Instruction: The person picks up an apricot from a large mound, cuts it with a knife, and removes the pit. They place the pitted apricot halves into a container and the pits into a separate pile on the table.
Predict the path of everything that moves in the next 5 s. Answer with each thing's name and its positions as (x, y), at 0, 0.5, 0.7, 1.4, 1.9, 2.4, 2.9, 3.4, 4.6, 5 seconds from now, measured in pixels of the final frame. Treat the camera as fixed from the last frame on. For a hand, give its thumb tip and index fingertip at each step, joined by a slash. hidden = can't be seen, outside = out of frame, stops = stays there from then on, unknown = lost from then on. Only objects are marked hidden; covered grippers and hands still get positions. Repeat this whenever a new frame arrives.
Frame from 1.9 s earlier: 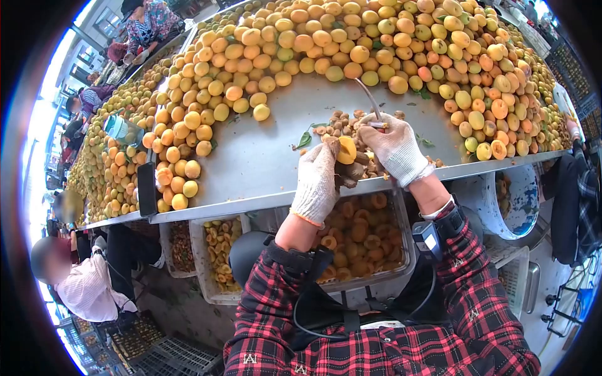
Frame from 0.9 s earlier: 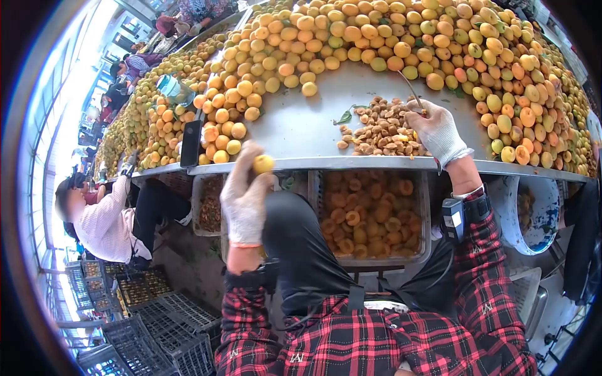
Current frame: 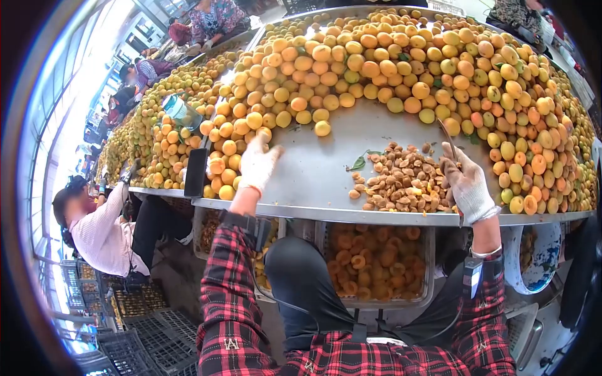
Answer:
curved knife: (452, 150) (446, 147) (447, 147) (490, 93) (461, 55) (451, 58) (441, 61) (440, 71) hidden hidden
small bunch of apricots: (268, 115) (268, 115) (302, 109) (338, 115) (340, 131) (340, 131) (340, 131) (340, 131) hidden hidden
large bunch of apricots: (367, 72) (367, 72) (367, 72) (367, 72) (367, 72) (391, 72) (397, 75) (399, 80) (392, 139) (393, 132)
left hand: (281, 148)/(267, 138) (269, 103)/(253, 95) (284, 105)/(265, 91) (319, 97)/(314, 88) (341, 50)/(330, 35) (354, 40)/(348, 35) (366, 45)/(360, 45) (372, 43)/(358, 40) (401, 95)/(396, 86) (362, 108)/(354, 91)
right hand: (446, 163)/(444, 146) (441, 162)/(439, 147) (438, 161)/(442, 145) (481, 92)/(481, 97) (457, 55)/(461, 53) (436, 68)/(440, 66) (440, 68)/(437, 70) (439, 79)/(437, 77) (415, 105)/(411, 96) (461, 108)/(458, 94)

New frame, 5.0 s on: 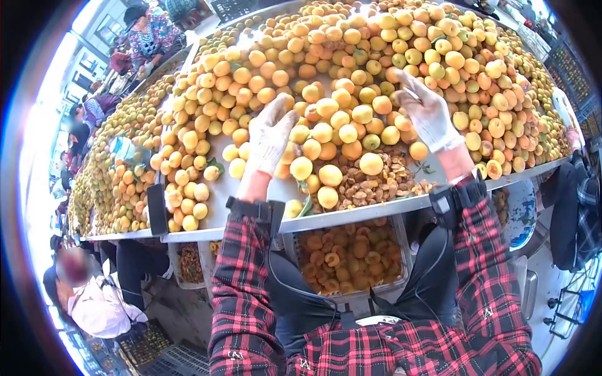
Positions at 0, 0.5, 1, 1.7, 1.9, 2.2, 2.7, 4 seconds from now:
curved knife: hidden (411, 134) (396, 133) (417, 139) (429, 140) (451, 142) (402, 141) (480, 149)
yellow-orange apricot: hidden (288, 148) (286, 149) (556, 190) (553, 230) hidden hidden hidden
yellow-green apricot: (301, 168) (301, 168) (301, 168) (301, 168) (301, 168) (301, 168) (299, 163) (455, 165)
left hand: (297, 115)/(287, 97) (294, 155)/(275, 134) (277, 149)/(283, 137) (551, 202)/(547, 176) (509, 159)/(504, 138) (289, 171)/(287, 162) (307, 175)/(290, 149) (430, 140)/(434, 130)
right hand: (401, 92)/(396, 78) (406, 150)/(398, 132) (398, 144)/(387, 127) (421, 156)/(411, 141) (460, 157)/(449, 155) (451, 144)/(439, 146) (402, 147)/(390, 149) (472, 164)/(460, 151)

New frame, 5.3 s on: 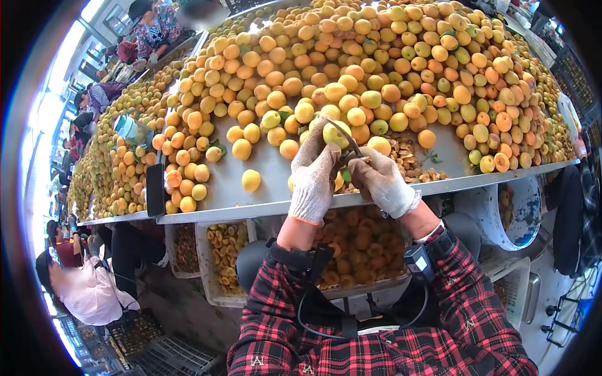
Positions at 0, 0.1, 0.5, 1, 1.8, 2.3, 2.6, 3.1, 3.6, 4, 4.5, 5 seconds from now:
curved knife: (354, 146) (353, 147) (361, 148) (357, 150) (360, 155) (362, 157) (364, 168) (363, 167) (352, 160) (344, 160) (350, 161) (384, 136)
yellow-green apricot: (336, 134) (333, 136) (343, 140) (347, 147) (347, 146) (346, 148) (350, 155) (349, 155) (340, 150) (335, 154) (320, 142) (368, 160)
left hand: (330, 144)/(325, 121) (331, 146)/(322, 122) (344, 151)/(331, 127) (347, 159)/(333, 135) (350, 149)/(357, 134) (354, 154)/(353, 142) (358, 158)/(349, 132) (362, 168)/(352, 137) (352, 156)/(343, 133) (354, 156)/(341, 138) (339, 148)/(322, 119) (378, 182)/(362, 122)
right hand: (351, 162)/(346, 164) (350, 163)/(346, 165) (354, 163)/(350, 164) (348, 167)/(351, 164) (350, 173)/(353, 160) (349, 175)/(351, 156) (352, 178)/(357, 166) (352, 179)/(359, 166) (346, 174)/(349, 159) (338, 178)/(338, 171) (347, 191)/(346, 181) (375, 143)/(368, 142)

